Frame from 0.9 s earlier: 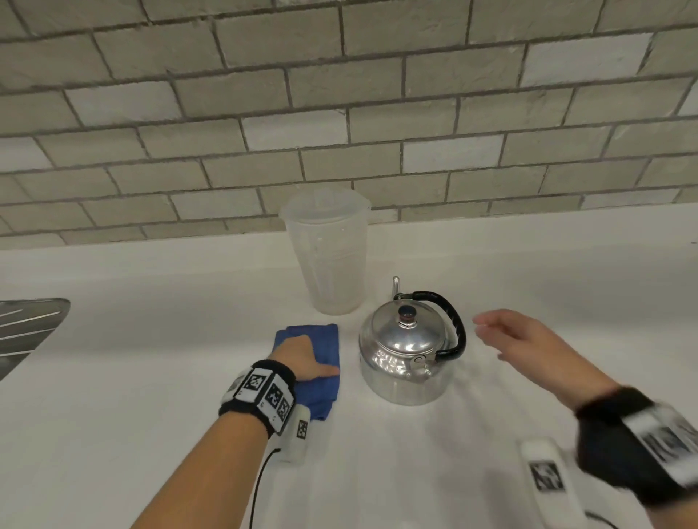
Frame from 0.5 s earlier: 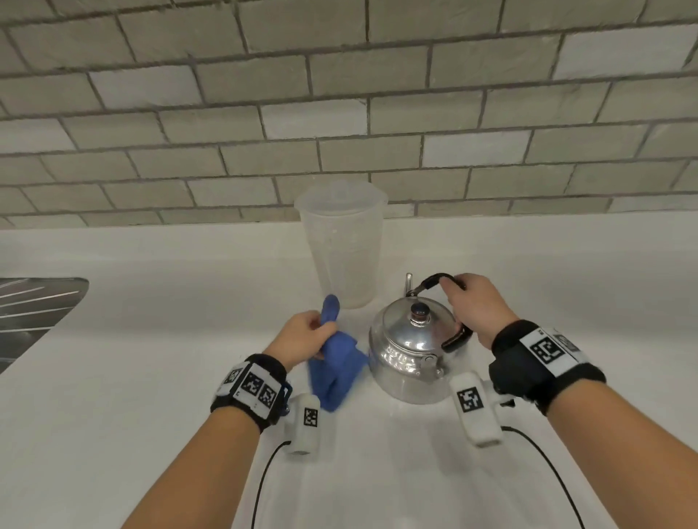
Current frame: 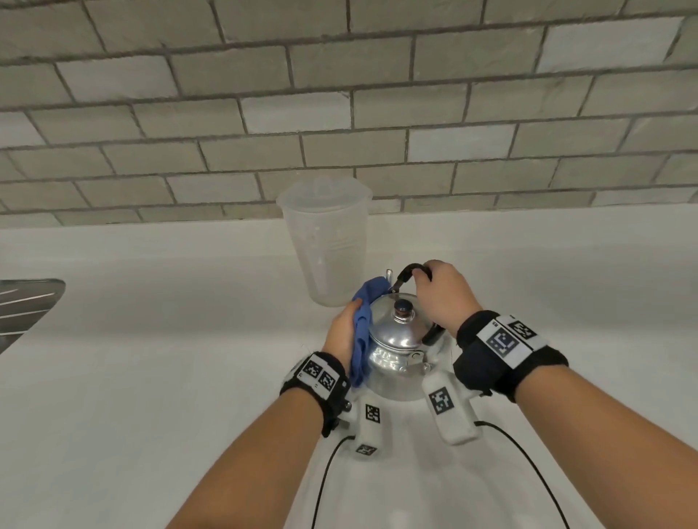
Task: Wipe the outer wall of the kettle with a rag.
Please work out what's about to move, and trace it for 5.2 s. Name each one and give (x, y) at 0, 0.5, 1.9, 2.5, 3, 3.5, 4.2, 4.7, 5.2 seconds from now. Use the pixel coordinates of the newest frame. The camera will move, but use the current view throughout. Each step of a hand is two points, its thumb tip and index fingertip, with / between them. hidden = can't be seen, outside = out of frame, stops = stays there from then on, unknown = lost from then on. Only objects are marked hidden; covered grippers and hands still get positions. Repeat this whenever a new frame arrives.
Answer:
blue rag: (363, 327) (362, 326) (355, 341) (375, 353) (360, 326) (383, 336) (354, 340) (351, 344) (335, 346)
steel kettle with black handle: (400, 347) (398, 346) (389, 354) (407, 352) (397, 350) (400, 346) (397, 353) (399, 342) (385, 353)
left hand: (362, 298)/(373, 310) (366, 298)/(374, 307) (345, 310)/(361, 316) (354, 330)/(366, 325) (364, 297)/(374, 308) (376, 310)/(377, 304) (354, 304)/(365, 315) (341, 318)/(363, 328) (316, 334)/(325, 337)
right hand: (418, 266)/(416, 281) (411, 265)/(403, 275) (355, 277)/(387, 275) (407, 262)/(405, 265) (417, 264)/(408, 260) (417, 269)/(408, 263) (403, 326)/(401, 303) (379, 319)/(413, 307) (330, 296)/(383, 302)

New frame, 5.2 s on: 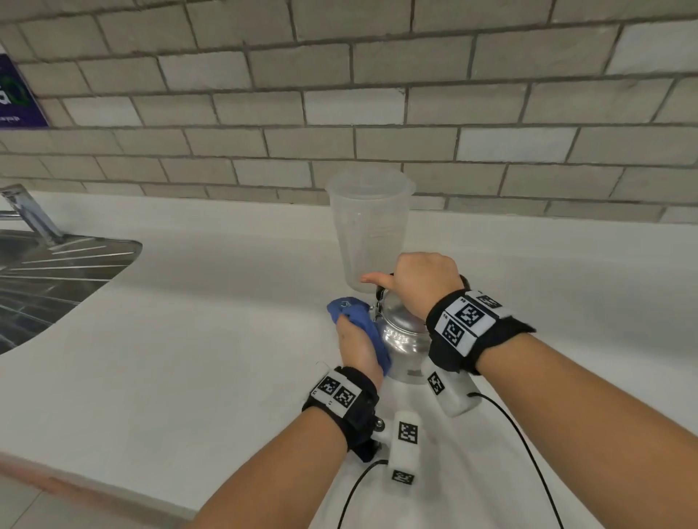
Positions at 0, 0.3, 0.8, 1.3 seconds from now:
blue rag: (363, 327) (381, 329) (385, 316) (308, 317)
left hand: (347, 312)/(355, 319) (373, 324)/(355, 318) (385, 311)/(383, 293) (297, 290)/(318, 295)

